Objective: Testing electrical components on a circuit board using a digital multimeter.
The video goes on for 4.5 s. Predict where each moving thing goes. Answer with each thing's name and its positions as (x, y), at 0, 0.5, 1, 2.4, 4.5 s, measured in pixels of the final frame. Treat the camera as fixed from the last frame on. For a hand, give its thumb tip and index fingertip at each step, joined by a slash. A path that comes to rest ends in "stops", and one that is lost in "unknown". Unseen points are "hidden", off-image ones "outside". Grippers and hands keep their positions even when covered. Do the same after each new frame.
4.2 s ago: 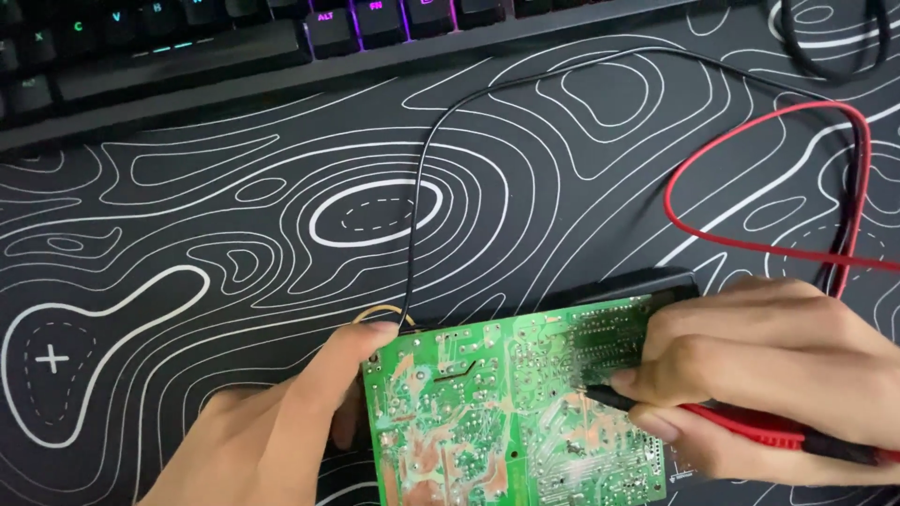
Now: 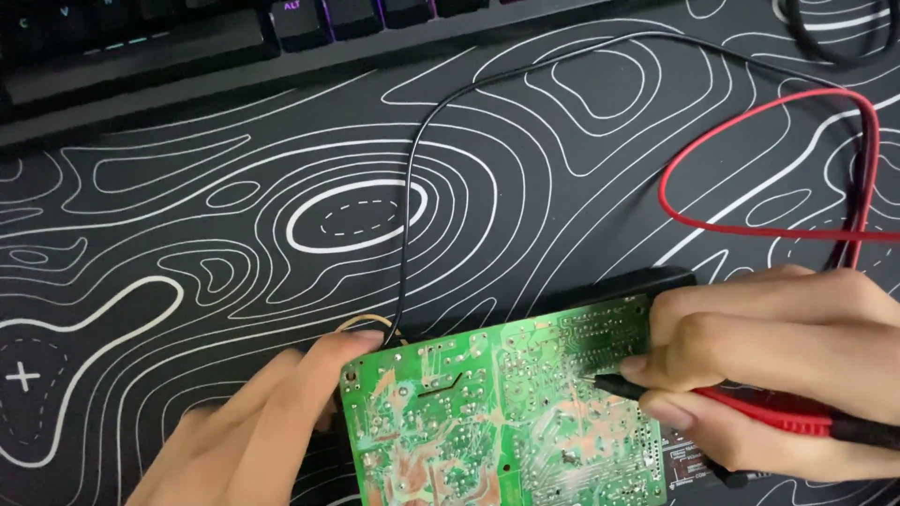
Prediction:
red multimeter test probe: hidden hidden (765, 410) (749, 420) (800, 339)
left hand: outside/(375, 324) outside/(379, 320) outside/(380, 316) outside/(375, 317) (370, 467)/(354, 338)

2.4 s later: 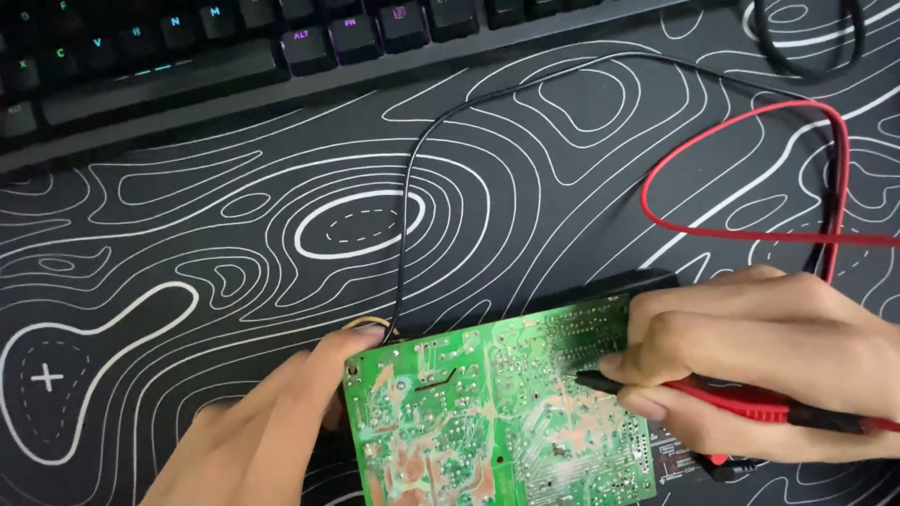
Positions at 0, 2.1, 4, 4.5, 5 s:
red multimeter test probe: (727, 402) (776, 327) hidden hidden hidden
left hand: outside/(378, 320) (375, 464)/(358, 340) (405, 475)/(369, 348) (415, 473)/(369, 343) (414, 470)/(364, 348)
right hand: (624, 391)/(623, 393) (763, 304)/(708, 310) unknown

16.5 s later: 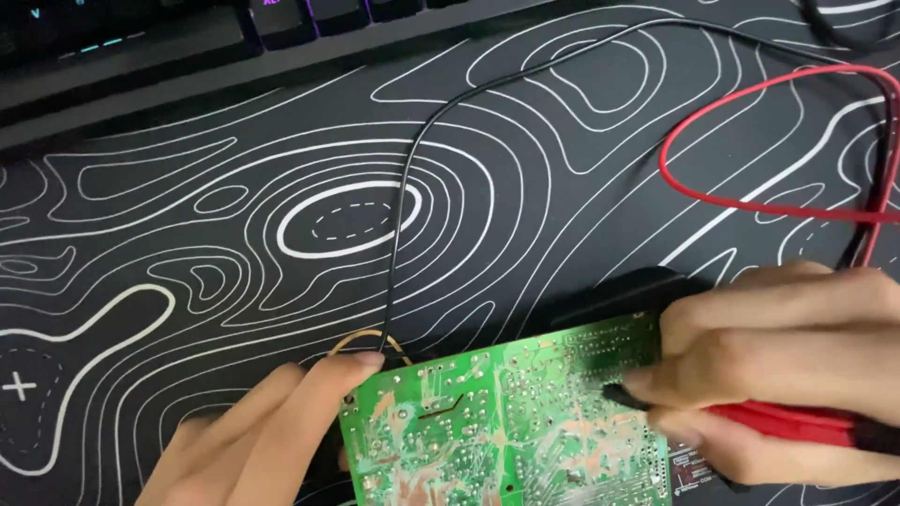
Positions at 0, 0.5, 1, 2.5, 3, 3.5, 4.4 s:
red multimeter test probe: hidden hidden (780, 439) (776, 455) (756, 459) (752, 450) (755, 444)
left hand: (429, 482)/(372, 353) (432, 483)/(375, 356) outside/(375, 355) outside/(364, 339) outside/(372, 349) outside/(370, 351) outside/(372, 352)

